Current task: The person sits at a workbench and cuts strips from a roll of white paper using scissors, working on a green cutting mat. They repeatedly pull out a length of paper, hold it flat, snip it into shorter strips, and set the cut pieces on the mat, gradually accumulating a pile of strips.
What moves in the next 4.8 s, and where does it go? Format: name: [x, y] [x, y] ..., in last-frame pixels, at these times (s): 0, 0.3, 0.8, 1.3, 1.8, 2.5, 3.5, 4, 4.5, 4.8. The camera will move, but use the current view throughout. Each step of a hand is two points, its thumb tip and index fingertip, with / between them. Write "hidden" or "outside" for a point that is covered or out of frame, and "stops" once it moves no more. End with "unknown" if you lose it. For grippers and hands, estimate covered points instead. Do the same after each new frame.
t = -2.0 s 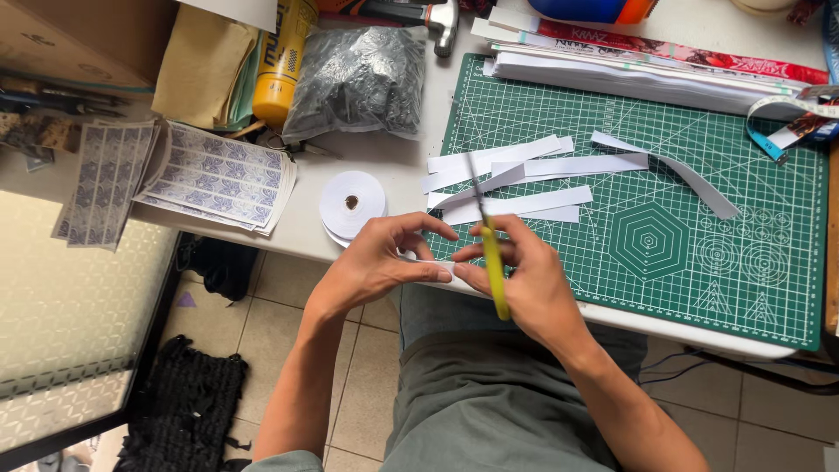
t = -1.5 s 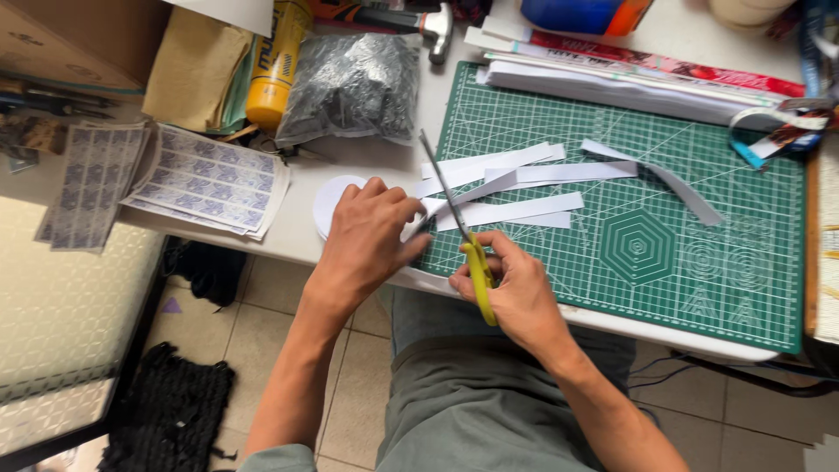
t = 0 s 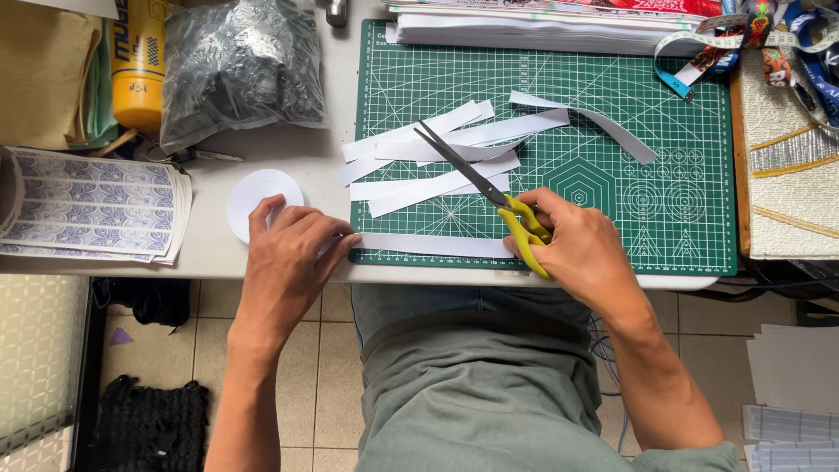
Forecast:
yellow-handled scissors: [501, 201] [503, 207] [503, 211] [504, 215] [510, 210] [507, 208] [456, 282] [452, 267] stops
roll of white paper: [264, 203] [267, 203] [267, 204] [267, 202] [271, 201] [271, 201] [298, 188] stops
white paper strip: [433, 245] [437, 248] [439, 248] [441, 249] [440, 246] [440, 247] [452, 175] [446, 179] stops
left hand: [358, 239]/[347, 233] [363, 243]/[354, 240] [364, 243]/[356, 240] [366, 247]/[358, 242] [366, 243]/[362, 236] [359, 244]/[347, 241] [398, 205]/[398, 204] [400, 210]/[404, 207] [401, 211]/[405, 210] [398, 214]/[403, 214]
right hand: [503, 245]/[517, 208] [506, 245]/[522, 215] [508, 247]/[526, 215] [513, 247]/[527, 215] [517, 243]/[533, 208] [514, 244]/[531, 210] [453, 327]/[445, 307] [442, 315]/[445, 291] [442, 317]/[447, 293] [442, 315]/[449, 296]

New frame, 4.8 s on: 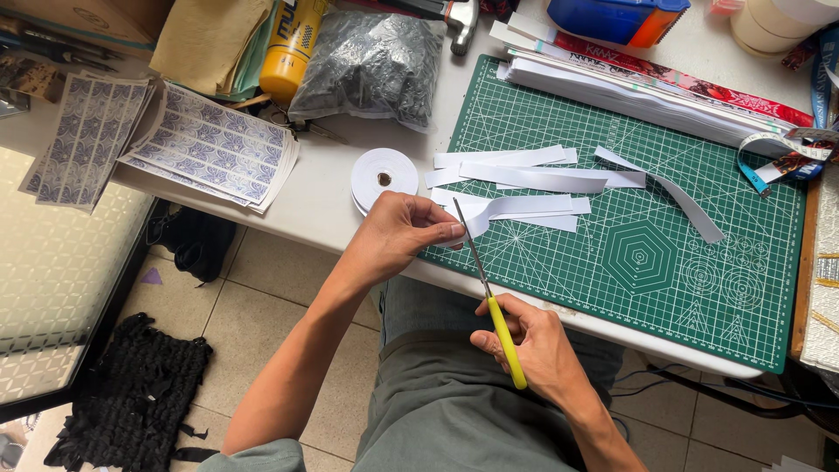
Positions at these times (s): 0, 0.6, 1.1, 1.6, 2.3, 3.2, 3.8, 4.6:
yellow-handled scissors: [489, 295] [492, 300] [489, 217] [528, 223] [596, 247] [574, 254] stops
white paper strip: [524, 205] [507, 196] stops
white paper strip: hidden hidden hidden [452, 249] [496, 271] stops
left hand: [458, 229]/[460, 231] [455, 229]/[455, 231] [445, 243]/[445, 224] [387, 203]/[402, 184] [416, 257]/[405, 233] [421, 245]/[404, 240] [412, 246]/[400, 239] [413, 250]/[403, 241]
right hand: [469, 337]/[479, 322] [476, 337]/[485, 331] [453, 259]/[474, 228] [487, 261]/[504, 233] [562, 282]/[585, 257] [556, 291]/[586, 267] stops

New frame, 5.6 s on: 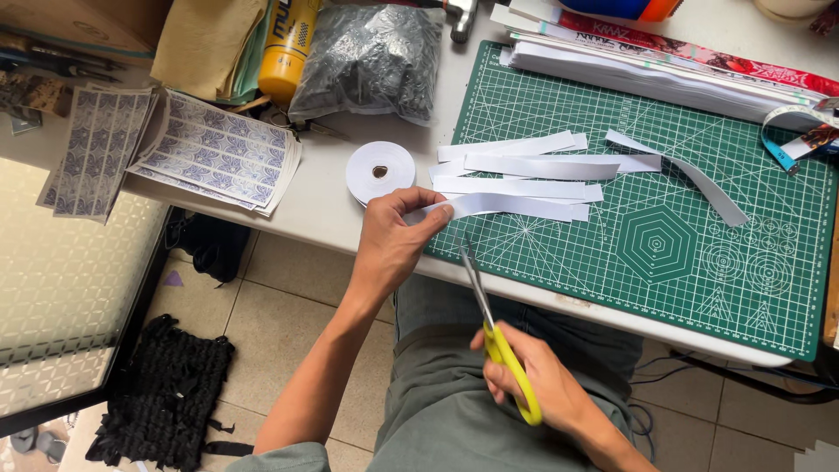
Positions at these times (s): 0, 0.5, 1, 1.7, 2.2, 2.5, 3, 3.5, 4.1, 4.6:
yellow-handled scissors: [493, 330] [479, 281] [481, 280] [484, 285] [499, 204] [489, 208] [592, 224] [612, 231] [583, 233] [573, 236]
roll of white paper: [380, 172] [380, 172] [380, 172] [380, 172] [380, 172] [380, 172] [361, 197] [371, 177] [395, 173] [395, 173]
white paper strip: hidden hidden hidden hidden hidden [452, 250] [476, 253] [504, 252] [495, 260] [492, 260]
left hand: [449, 209]/[448, 211] [456, 216]/[457, 217] [458, 215]/[459, 216] [457, 216]/[460, 217] [456, 239]/[457, 229] [440, 222]/[444, 210] [368, 186]/[363, 151] [423, 237]/[406, 221] [420, 237]/[406, 229] [421, 235]/[404, 231]
right hand: [483, 365]/[476, 350] [457, 320]/[464, 303] [459, 318]/[470, 310] [465, 320]/[475, 323] [469, 252]/[491, 218] [468, 248]/[484, 218] [559, 268]/[574, 236] [584, 273]/[600, 245] [568, 279]/[592, 246] [560, 282]/[585, 250]

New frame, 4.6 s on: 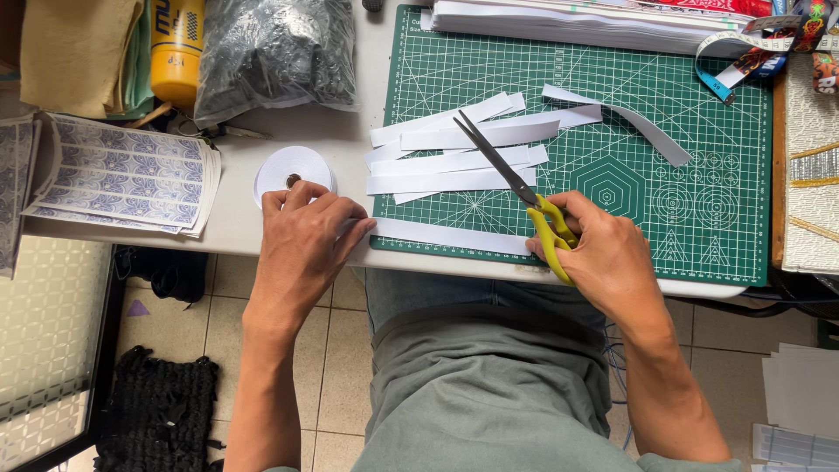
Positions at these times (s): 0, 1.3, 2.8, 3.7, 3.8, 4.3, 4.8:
yellow-handled scissors: [530, 198] [539, 200] [561, 239] [449, 263] stops
white paper strip: [452, 237] [461, 237] [471, 182] [472, 179] [471, 177] stops
left hand: [375, 224]/[357, 223] [385, 230]/[369, 223] [412, 204]/[405, 202] [414, 204]/[415, 203] stops
right hand: [524, 247]/[543, 210] [534, 248]/[554, 214] [551, 263]/[538, 245] [433, 310]/[441, 283] [433, 310]/[442, 282] [436, 313]/[445, 285] [436, 312]/[447, 293]

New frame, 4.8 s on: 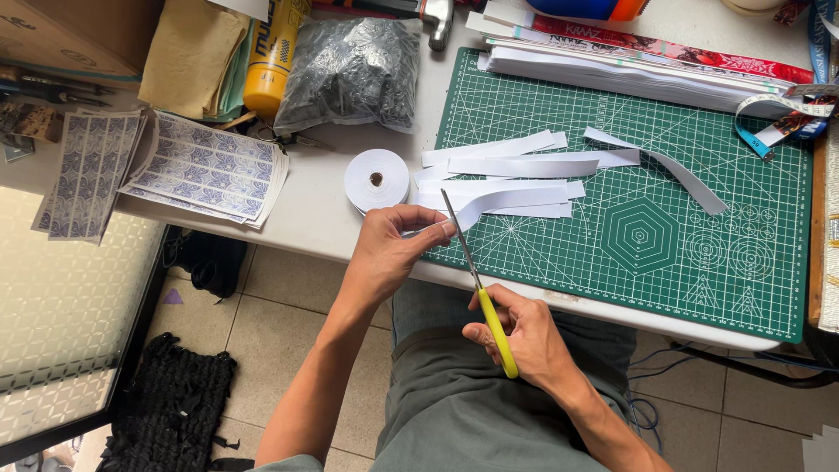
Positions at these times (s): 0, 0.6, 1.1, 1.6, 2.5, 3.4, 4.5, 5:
yellow-handled scissors: [480, 288] [498, 285] [473, 208] [552, 216] [600, 225] [572, 235] [577, 232] [652, 218]
roll of white paper: [375, 180] [375, 180] [375, 180] [386, 158] [344, 202] stops
white paper strip: hidden hidden hidden [464, 240] [497, 254] [490, 260] [494, 258] [509, 201]
left hand: [451, 227]/[453, 225] [445, 234]/[447, 232] [454, 251]/[448, 231] [371, 219]/[375, 199] [425, 236]/[402, 209] [416, 241]/[407, 238] [420, 246]/[410, 237] [450, 225]/[443, 219]
right hand: [460, 332]/[471, 315] [473, 328]/[479, 309] [452, 253]/[471, 219] [524, 261]/[538, 231] [576, 270]/[590, 244] [559, 279]/[586, 249] [564, 276]/[592, 247] [622, 244]/[646, 219]

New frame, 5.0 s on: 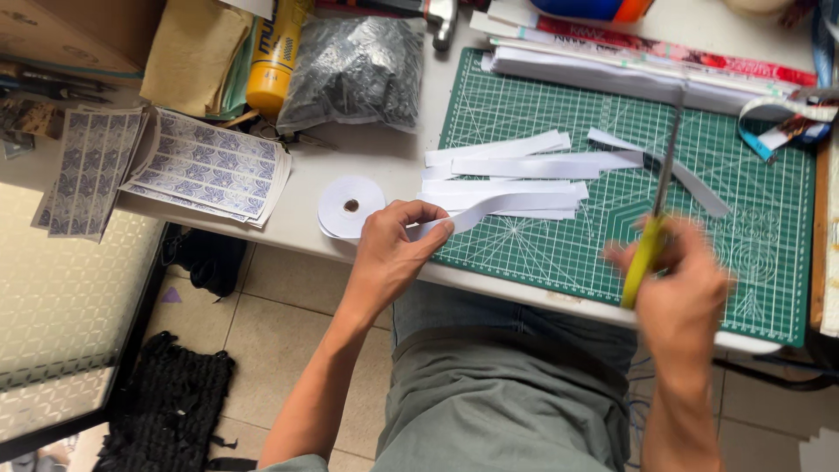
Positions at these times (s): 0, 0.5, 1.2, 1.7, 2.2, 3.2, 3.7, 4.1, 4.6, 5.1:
yellow-handled scissors: [654, 220] [496, 305] [487, 288] [489, 288] [527, 240] [592, 225] [570, 232] [575, 227] stops
white paper strip: [511, 202] [516, 194] [512, 193] [514, 194] [491, 195] stops
left hand: [452, 225]/[445, 219] [456, 219]/[454, 214] [453, 224]/[457, 218] [452, 222]/[456, 218] [444, 236]/[451, 229] [354, 202]/[345, 176] [416, 247]/[407, 241] [417, 249]/[410, 240] [422, 251]/[416, 240] [423, 245]/[418, 238]
right hand: [624, 245]/[647, 221] [484, 342]/[481, 326] [467, 328]/[473, 307] [473, 327]/[481, 318] [488, 282]/[507, 246] [567, 266]/[583, 240] [555, 276]/[579, 246] [560, 272]/[582, 242] [562, 277]/[584, 246] [566, 275]/[589, 241]

